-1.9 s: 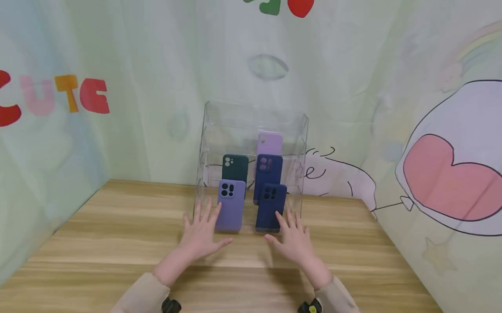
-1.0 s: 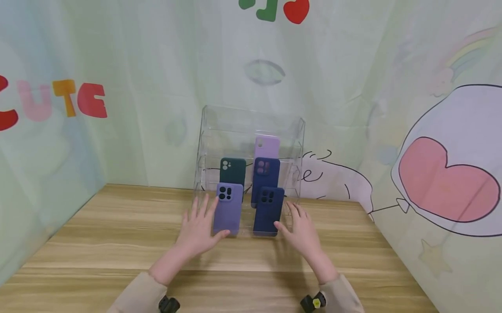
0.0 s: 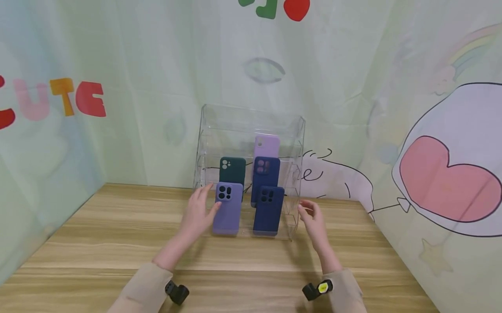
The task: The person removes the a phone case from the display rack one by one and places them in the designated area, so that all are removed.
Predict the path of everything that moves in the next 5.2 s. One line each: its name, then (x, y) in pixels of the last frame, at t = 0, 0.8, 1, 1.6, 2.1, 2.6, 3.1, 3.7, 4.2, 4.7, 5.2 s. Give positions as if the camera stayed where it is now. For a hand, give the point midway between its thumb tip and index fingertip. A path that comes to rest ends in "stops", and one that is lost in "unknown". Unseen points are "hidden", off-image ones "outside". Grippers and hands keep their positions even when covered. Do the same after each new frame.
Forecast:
lavender-purple phone case: (227, 208) (227, 208) (227, 208) (228, 208) (228, 208) (228, 209) (228, 209) (228, 203) (235, 210) (246, 230) (259, 245)
left hand: (208, 192) (211, 185) (211, 185) (211, 185) (212, 187) (212, 188) (211, 189) (211, 185) (217, 189) (229, 206) (243, 221)
right hand: (291, 203) (294, 204) (296, 207) (295, 211) (289, 212) (287, 214) stops

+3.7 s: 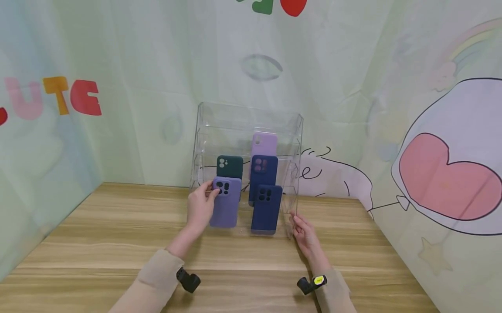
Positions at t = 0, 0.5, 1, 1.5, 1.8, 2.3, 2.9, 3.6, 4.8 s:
lavender-purple phone case: (225, 203) (232, 210) (243, 229) (257, 244) (264, 252) (277, 262) (286, 266) (288, 267) (289, 270)
left hand: (208, 184) (214, 188) (226, 206) (240, 220) (248, 229) (258, 240) (266, 243) (268, 244) (262, 243)

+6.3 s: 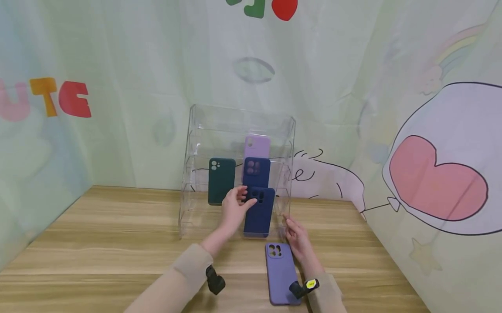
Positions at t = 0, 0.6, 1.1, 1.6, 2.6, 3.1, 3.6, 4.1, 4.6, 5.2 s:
navy blue phone case: (259, 212) (259, 212) (259, 213) (260, 213) (253, 207) (249, 219) (251, 244) (253, 258) (253, 267) (254, 271)
left hand: (242, 192) (244, 192) (245, 193) (245, 194) (236, 189) (229, 198) (233, 219) (235, 235) (236, 242) (237, 245)

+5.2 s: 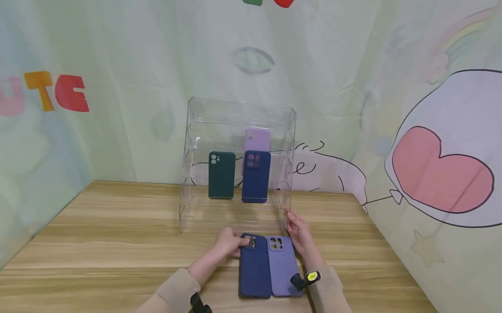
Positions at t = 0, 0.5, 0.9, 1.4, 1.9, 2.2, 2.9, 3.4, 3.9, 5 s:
left hand: (238, 239) (238, 240) (239, 243) (237, 244) (236, 242) (234, 233) (223, 192) (202, 157) (203, 152) (203, 160)

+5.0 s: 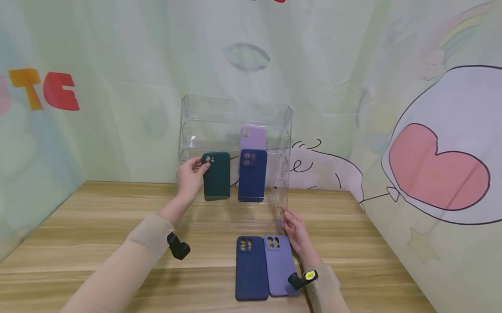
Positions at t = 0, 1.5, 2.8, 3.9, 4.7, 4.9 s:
dark green phone case: (217, 177) (217, 189) (220, 249) (220, 262) stops
left hand: (198, 159) (197, 169) (207, 228) (206, 240) (205, 246) (205, 248)

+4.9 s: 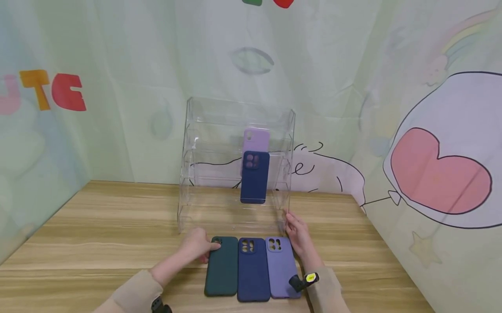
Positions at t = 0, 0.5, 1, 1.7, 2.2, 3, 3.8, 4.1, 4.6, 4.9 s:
left hand: (207, 248) (206, 244) (217, 210) (227, 167) (231, 159) (238, 159) (239, 163) stops

